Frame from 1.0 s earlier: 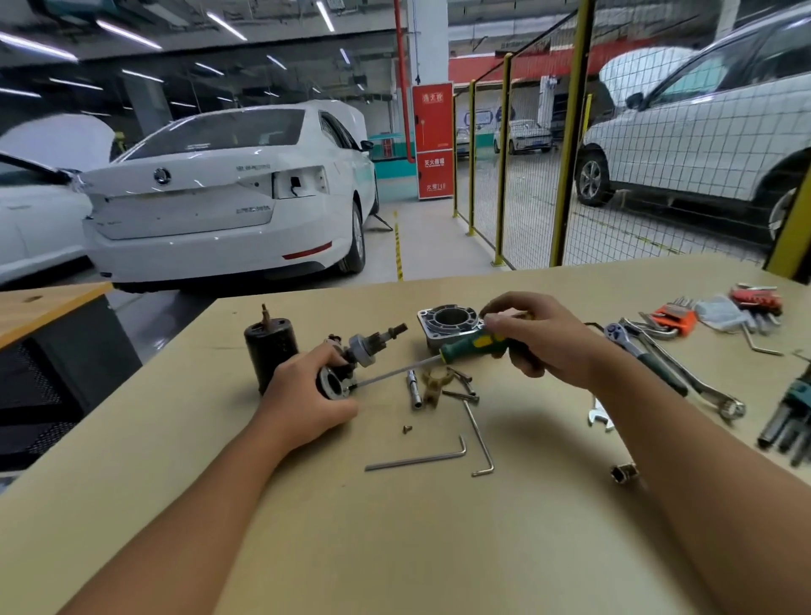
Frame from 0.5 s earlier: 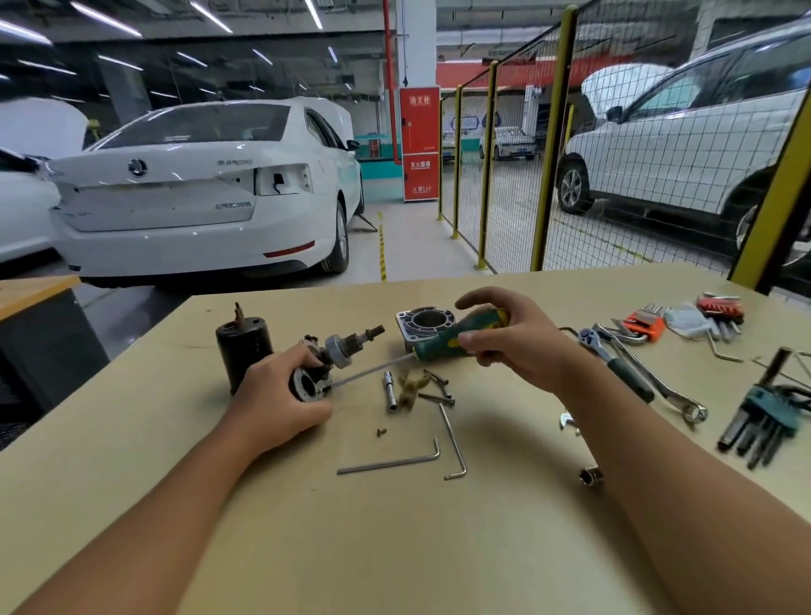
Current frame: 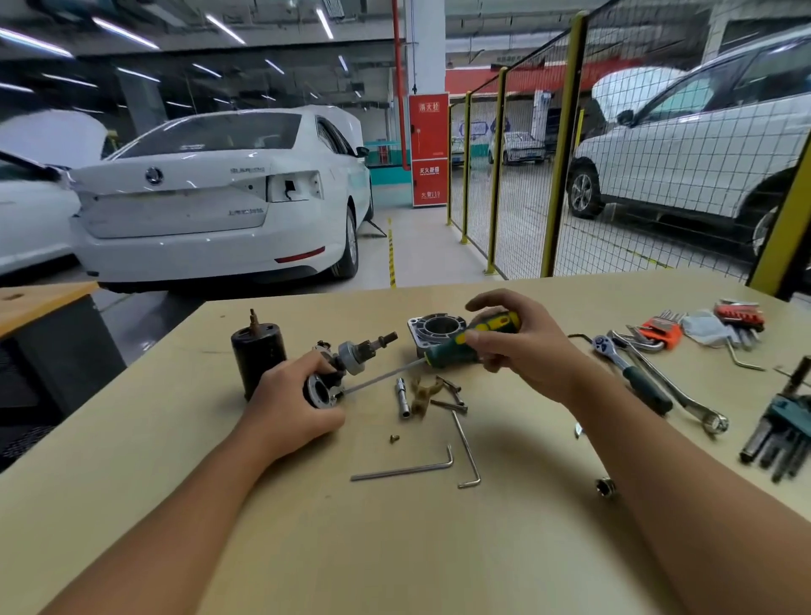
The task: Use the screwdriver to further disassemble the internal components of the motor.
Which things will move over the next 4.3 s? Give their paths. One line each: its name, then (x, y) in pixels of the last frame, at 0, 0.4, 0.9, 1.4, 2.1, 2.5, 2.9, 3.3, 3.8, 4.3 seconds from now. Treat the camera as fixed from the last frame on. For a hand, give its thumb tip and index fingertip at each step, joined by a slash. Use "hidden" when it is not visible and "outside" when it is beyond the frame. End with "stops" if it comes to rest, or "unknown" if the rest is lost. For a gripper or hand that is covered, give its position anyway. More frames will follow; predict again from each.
green and yellow screwdriver: (432, 356) (433, 356) (438, 366) (449, 358) (466, 358) (479, 323) (503, 298) (521, 304) (482, 332) (495, 345)
pinion drive assembly with metal plate: (345, 359) (348, 358) (347, 359) (347, 360) (349, 377) (349, 381) (344, 378) (358, 375) stops
small black cylindrical solenoid: (318, 389) (319, 390) (318, 389) (320, 391) (290, 406) (288, 411) (302, 413) stops
left hand: (338, 414)/(335, 384) (337, 414)/(336, 383) (336, 415)/(334, 384) (347, 421)/(340, 378) (318, 439)/(306, 413) (315, 465)/(304, 389) (325, 415)/(320, 371) (346, 377)/(341, 349) (427, 278)/(422, 235) (392, 349)/(376, 339)
right hand: (467, 336)/(466, 310) (468, 335)/(467, 311) (471, 330)/(471, 340) (483, 349)/(482, 336) (501, 348)/(500, 336) (516, 316)/(518, 316) (516, 324)/(533, 310) (514, 341)/(514, 317) (487, 353)/(481, 351) (507, 365)/(496, 362)

